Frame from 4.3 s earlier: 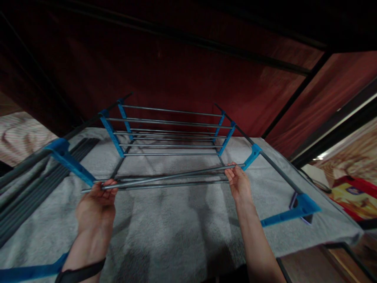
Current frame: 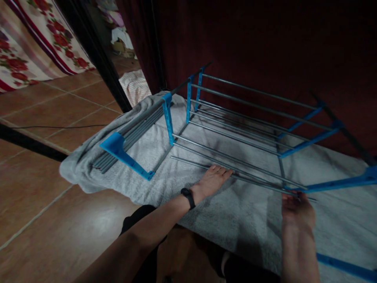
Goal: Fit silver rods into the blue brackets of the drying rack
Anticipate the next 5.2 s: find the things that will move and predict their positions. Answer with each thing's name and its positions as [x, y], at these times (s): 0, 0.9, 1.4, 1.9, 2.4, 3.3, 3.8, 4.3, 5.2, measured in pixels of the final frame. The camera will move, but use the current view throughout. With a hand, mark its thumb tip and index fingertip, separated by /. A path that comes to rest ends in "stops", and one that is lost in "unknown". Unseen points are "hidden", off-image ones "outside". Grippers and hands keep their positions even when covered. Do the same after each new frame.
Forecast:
silver metal rod: [237, 176] [231, 180] [230, 180] [226, 177] [222, 174] [227, 171] [227, 176] [225, 171] [233, 168]
left hand: [221, 178]/[232, 172] [232, 190]/[246, 186] [232, 191]/[245, 187] [229, 188]/[245, 185] [228, 184]/[244, 181] [231, 176]/[230, 174] [233, 179]/[229, 179] [232, 176]/[230, 174] [231, 171]/[230, 168]
right hand: [301, 190]/[303, 193] [286, 200]/[288, 196] [287, 203]/[288, 196] [284, 197]/[286, 195] [288, 193]/[288, 194] [308, 191]/[300, 191] [316, 192]/[299, 190] [301, 183]/[292, 182] [304, 174]/[298, 173]

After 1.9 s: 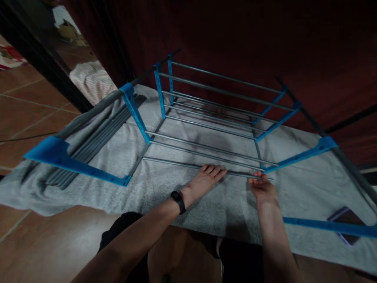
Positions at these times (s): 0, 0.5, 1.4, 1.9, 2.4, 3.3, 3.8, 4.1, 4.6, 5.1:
silver metal rod: [209, 168] [205, 166] [208, 162] [209, 167] [206, 163] [213, 158] [212, 157] [211, 156] [209, 152] [208, 148]
left hand: [213, 178]/[227, 172] [211, 175]/[225, 169] [213, 167]/[212, 165] [215, 169]/[211, 170] [213, 166]/[211, 165] [212, 162]/[211, 159] [211, 161]/[210, 158] [211, 160]/[209, 157] [208, 155]/[208, 152] [209, 151]/[210, 148]
right hand: [261, 176]/[263, 175] [264, 173]/[264, 174] [279, 167]/[272, 169] [285, 168]/[272, 169] [272, 162]/[265, 162] [274, 153]/[270, 154] [273, 154]/[270, 153] [274, 154]/[270, 153] [276, 153]/[271, 153] [246, 152]/[244, 152]

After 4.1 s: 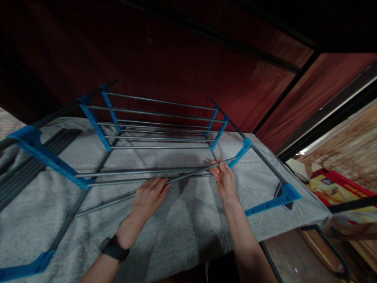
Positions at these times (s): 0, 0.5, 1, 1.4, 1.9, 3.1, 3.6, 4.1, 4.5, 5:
silver metal rod: [168, 181] [164, 178] [161, 175] [164, 174] [159, 170] [154, 171] [149, 169] [160, 170] [155, 169] [162, 164]
left hand: [169, 185]/[168, 182] [164, 182]/[164, 178] [163, 178]/[164, 174] [158, 179]/[162, 175] [140, 176]/[146, 171] [142, 177]/[145, 172] [141, 175]/[145, 170] [142, 174]/[147, 169] [142, 174]/[147, 167] [69, 174]/[22, 166]
right hand: [220, 161]/[218, 161] [220, 161]/[218, 161] [197, 168]/[196, 168] [174, 172]/[175, 170] [177, 167]/[179, 167] [179, 167]/[178, 168] [171, 170]/[169, 172] [171, 177]/[169, 173] [165, 174]/[159, 165] [168, 169]/[161, 161]

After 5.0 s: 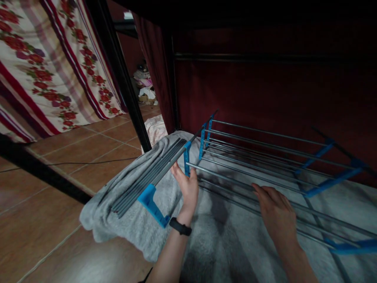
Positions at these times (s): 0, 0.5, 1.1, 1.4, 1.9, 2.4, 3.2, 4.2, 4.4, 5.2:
silver metal rod: [253, 189] [254, 189] [255, 190] [254, 189] [255, 189] [255, 189] [252, 187] [249, 184] [250, 184] [244, 180]
left hand: [193, 169]/[180, 157] [190, 166]/[188, 157] stops
right hand: [259, 196]/[253, 185] [259, 195]/[252, 183] [257, 195]/[251, 184] [257, 196]/[250, 184] [257, 195]/[250, 184] [255, 195]/[249, 183] [253, 192]/[246, 182] [253, 190]/[247, 180] [252, 189]/[247, 180] [285, 199]/[287, 192]

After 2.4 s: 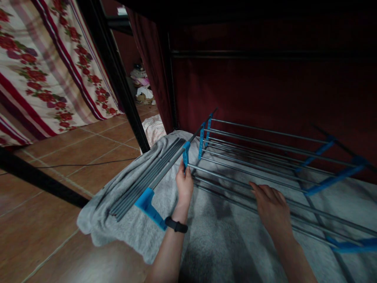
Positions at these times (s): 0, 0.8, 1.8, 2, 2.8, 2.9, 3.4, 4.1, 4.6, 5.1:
silver metal rod: [256, 189] [252, 187] [250, 184] [251, 185] [245, 180] [242, 182] [242, 187] [247, 190] [251, 180] [257, 184]
left hand: [188, 167]/[187, 158] [190, 165]/[187, 159] [191, 164]/[188, 158] [192, 164]/[188, 158] [192, 164]/[187, 158] [192, 164]/[187, 158] [194, 167]/[187, 155] [248, 192]/[250, 191] [251, 184]/[253, 184] [259, 189]/[271, 186]
right hand: [256, 195]/[250, 183] [254, 192]/[247, 182] [254, 191]/[247, 180] [253, 189]/[248, 180] [287, 199]/[288, 191] [288, 201]/[288, 193] [300, 217]/[290, 209] outside outside outside

